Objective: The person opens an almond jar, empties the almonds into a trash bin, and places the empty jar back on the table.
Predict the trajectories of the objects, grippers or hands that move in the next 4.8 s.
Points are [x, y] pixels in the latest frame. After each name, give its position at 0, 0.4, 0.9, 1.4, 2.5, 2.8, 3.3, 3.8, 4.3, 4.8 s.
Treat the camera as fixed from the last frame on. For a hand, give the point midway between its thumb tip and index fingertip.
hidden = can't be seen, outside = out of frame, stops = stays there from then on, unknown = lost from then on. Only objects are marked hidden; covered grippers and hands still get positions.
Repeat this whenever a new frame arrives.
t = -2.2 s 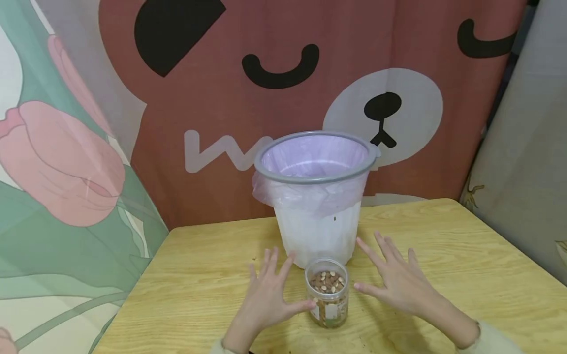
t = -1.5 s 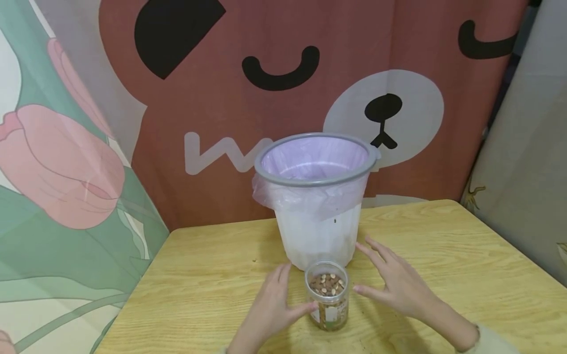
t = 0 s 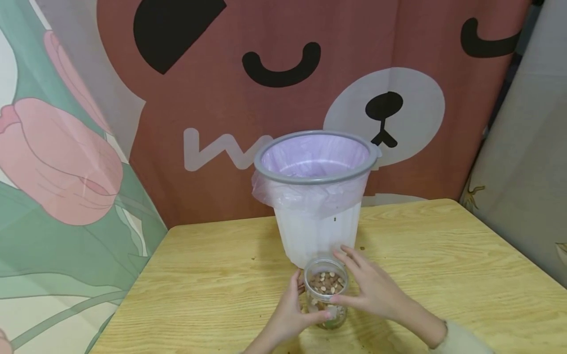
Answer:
clear round jar lid: [326, 277] [325, 277] [325, 278] [325, 277] [327, 277] [331, 278] [335, 281] [335, 282] [336, 285] [337, 287]
left hand: [319, 285] [322, 289] [325, 290] [326, 290] [331, 290] [335, 292] [338, 296] [339, 298] stops
right hand: [334, 274] [328, 278] [321, 279] [319, 279] [321, 278] [325, 278] [329, 280] [329, 280] [323, 283] [322, 284]

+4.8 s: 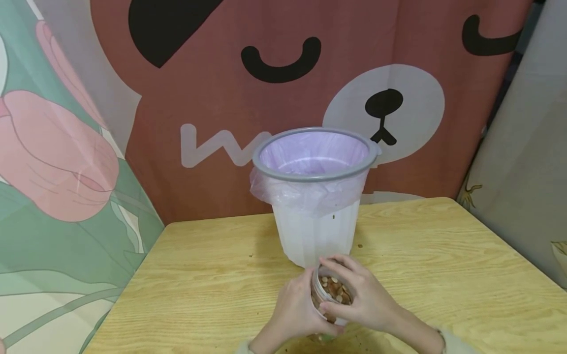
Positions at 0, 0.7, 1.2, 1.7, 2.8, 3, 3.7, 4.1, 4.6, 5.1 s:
right hand: [321, 282] [323, 292] [328, 295] [332, 288] [335, 295] [335, 295] [331, 288] stops

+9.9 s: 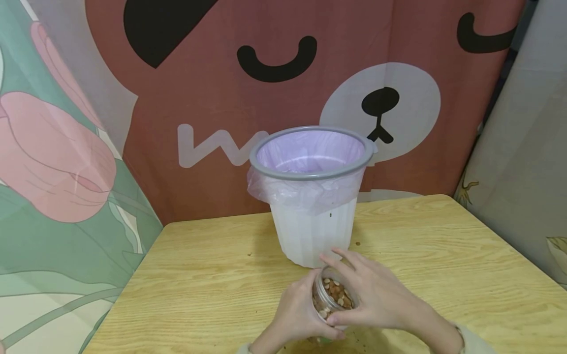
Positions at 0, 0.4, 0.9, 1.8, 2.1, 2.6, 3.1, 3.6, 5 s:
clear round jar lid: [339, 289] [340, 290] [340, 291] [342, 292] [344, 292] [349, 292] [353, 291] [360, 294] [375, 301]
right hand: [326, 288] [324, 289] [326, 295] [334, 294] [337, 294] [343, 295] [350, 294] [356, 296] [369, 301]

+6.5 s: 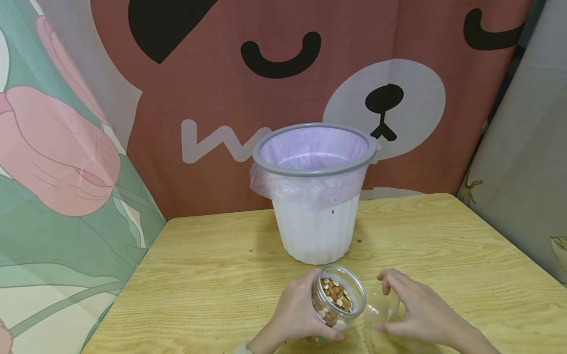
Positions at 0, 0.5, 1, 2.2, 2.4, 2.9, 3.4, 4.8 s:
clear round jar lid: [380, 305] [381, 308] [381, 311] [379, 317] stops
right hand: [382, 311] [387, 319] [392, 323] [395, 337] [396, 338] [398, 340] [398, 342] [389, 325]

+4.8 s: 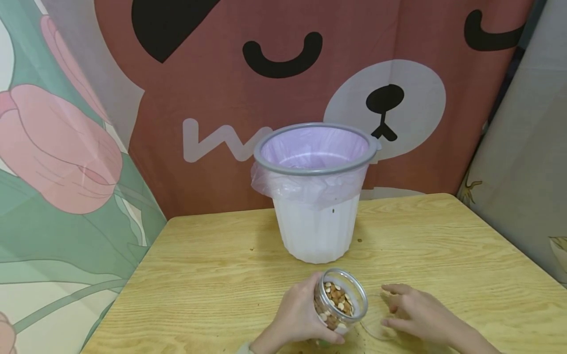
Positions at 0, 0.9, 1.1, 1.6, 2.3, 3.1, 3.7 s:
right hand: [389, 324] [389, 287] [390, 278] [389, 249] [385, 218] [382, 180] [376, 168]

